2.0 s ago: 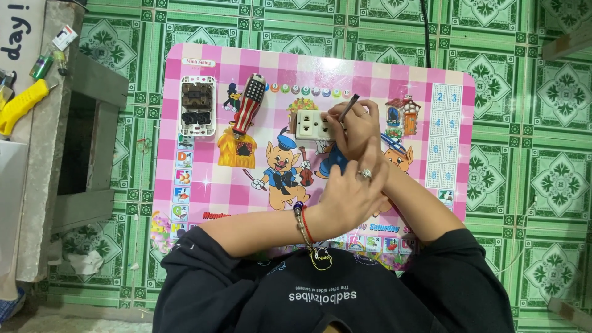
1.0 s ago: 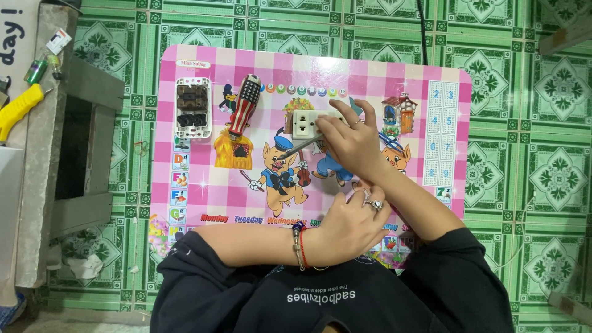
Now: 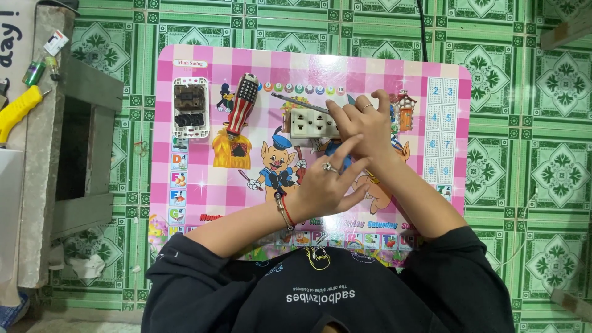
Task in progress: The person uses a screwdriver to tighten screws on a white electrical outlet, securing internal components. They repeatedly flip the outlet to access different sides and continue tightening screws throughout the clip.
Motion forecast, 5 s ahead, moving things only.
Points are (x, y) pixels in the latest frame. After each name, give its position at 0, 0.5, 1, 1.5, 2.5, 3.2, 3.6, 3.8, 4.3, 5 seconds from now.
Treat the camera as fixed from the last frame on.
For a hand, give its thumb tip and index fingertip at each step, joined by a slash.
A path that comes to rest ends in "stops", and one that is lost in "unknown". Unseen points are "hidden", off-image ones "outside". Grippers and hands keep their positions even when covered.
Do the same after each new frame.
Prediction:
long metal screwdriver shaft: (308, 105) (309, 105) (307, 106) (309, 106) (311, 102) (371, 81) (378, 86) (368, 94) (355, 96) (360, 93)
left hand: (370, 184)/(372, 159) (374, 192)/(373, 168) (372, 192)/(374, 172) (357, 186)/(369, 173) (349, 165)/(367, 140) (304, 102)/(307, 97) (323, 119)/(329, 111) stops
right hand: (341, 104)/(329, 99) (344, 104)/(329, 99) (334, 105)/(330, 104) (335, 104)/(330, 105) (332, 104)/(331, 100) (350, 103)/(338, 105) (351, 101)/(347, 105) (344, 106)/(343, 110) (331, 107)/(338, 112) (323, 111)/(338, 111)

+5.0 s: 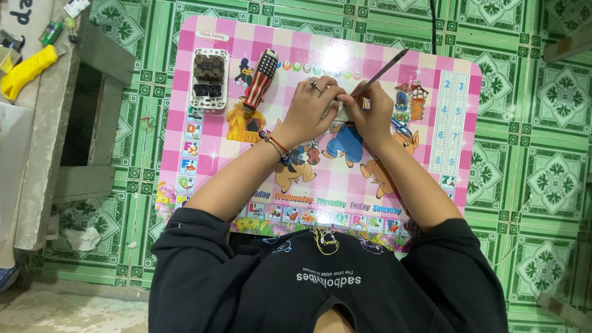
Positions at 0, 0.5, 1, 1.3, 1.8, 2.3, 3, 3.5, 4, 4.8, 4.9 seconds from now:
long metal screwdriver shaft: (377, 77) (380, 77) (374, 87) (382, 91) stops
white electrical outlet cover: (340, 112) (341, 111) (334, 110) (328, 120) stops
left hand: (337, 105)/(344, 95) (339, 105)/(345, 96) (338, 107)/(345, 93) (346, 128)/(355, 125) outside outside outside outside outside outside outside

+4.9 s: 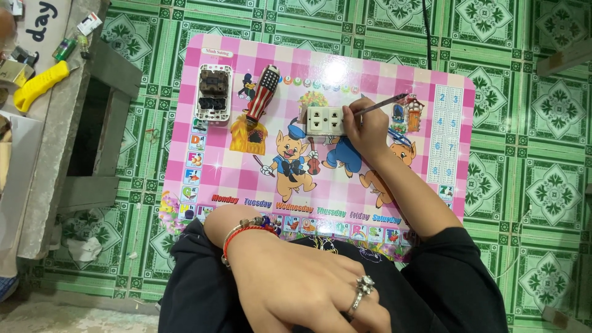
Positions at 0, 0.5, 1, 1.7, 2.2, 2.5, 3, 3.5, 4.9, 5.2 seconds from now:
left hand: outside outside (404, 176)/(405, 136) (376, 117)/(392, 73) (372, 113)/(390, 75) (372, 109)/(388, 76) (372, 106)/(387, 74) (377, 90)/(386, 84) (376, 92)/(404, 71) (381, 95)/(410, 74)
right hand: (345, 106)/(349, 113) (345, 105)/(349, 113) (341, 110)/(347, 115) (347, 105)/(352, 102) (351, 107)/(347, 104) (356, 106)/(348, 98) (350, 110)/(349, 98) (342, 111)/(347, 96) (344, 108)/(353, 88) (356, 107)/(359, 87)

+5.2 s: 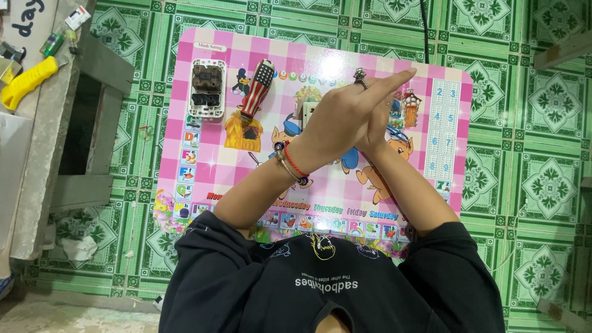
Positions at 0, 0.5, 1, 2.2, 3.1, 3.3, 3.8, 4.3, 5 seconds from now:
long metal screwdriver shaft: hidden hidden hidden (405, 70) (404, 70) (404, 70) (402, 70) (402, 70) (390, 80)
left hand: (382, 93)/(412, 71) (382, 92)/(379, 83) (374, 87)/(377, 72) (379, 89)/(367, 71) (336, 111)/(337, 110) (341, 114)/(338, 110) (344, 114)/(338, 110) (343, 110)/(339, 108) (344, 87)/(340, 89)
right hand: (355, 103)/(358, 82) (355, 106)/(355, 94) (349, 114)/(348, 111) (368, 92)/(372, 88) (397, 74)/(390, 71) (396, 73)/(389, 71) (396, 73)/(388, 70) (394, 74)/(387, 71) (369, 81)/(363, 84)

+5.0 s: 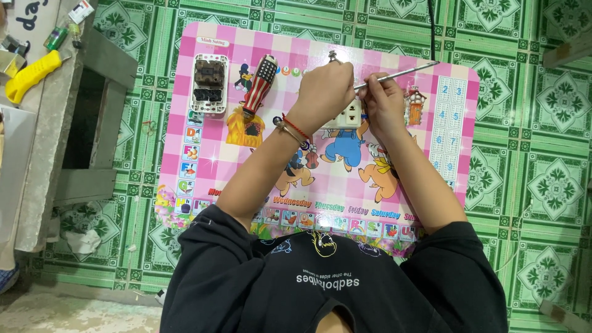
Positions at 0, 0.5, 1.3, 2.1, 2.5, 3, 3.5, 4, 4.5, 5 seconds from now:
long metal screwdriver shaft: (394, 76) (393, 76) (397, 76) (398, 76) (397, 76) (398, 77) (392, 79) (389, 82) (381, 87) (381, 84)
white electrical outlet cover: (343, 116) (343, 116) (336, 115) (314, 86) (330, 107) (337, 113) stops
left hand: (347, 83)/(342, 85) (345, 79)/(340, 79) (345, 135)/(330, 98) (332, 102)/(315, 85) (340, 120)/(321, 96) (347, 129)/(338, 95) (349, 130)/(343, 95) (346, 129)/(339, 98) stops
right hand: (373, 77)/(367, 80) (373, 79)/(370, 79) (381, 73)/(374, 75) (383, 73)/(375, 74) (383, 72)/(374, 75) (388, 72)/(377, 76) (384, 77)/(375, 85) (381, 79)/(373, 88) (369, 87)/(362, 98) (368, 85)/(362, 95)

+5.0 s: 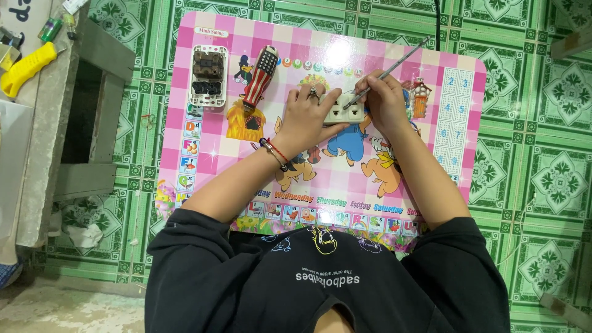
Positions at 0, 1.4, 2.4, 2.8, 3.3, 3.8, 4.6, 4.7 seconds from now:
long metal screwdriver shaft: (385, 75) (396, 78) (371, 99) (390, 74) (381, 76) (373, 75) stops
left hand: (347, 123)/(340, 90) (347, 123)/(340, 90) (347, 122)/(341, 89) (347, 124)/(341, 90) (348, 123)/(340, 89) (355, 134)/(365, 104) (392, 123)/(384, 115) (391, 116)/(377, 110)
right hand: (371, 76)/(365, 87) (374, 79)/(363, 92) (347, 99)/(342, 96) (373, 87)/(354, 80) (363, 93)/(351, 83) (343, 91)/(353, 93) (347, 89)/(355, 84) (347, 89)/(356, 81)

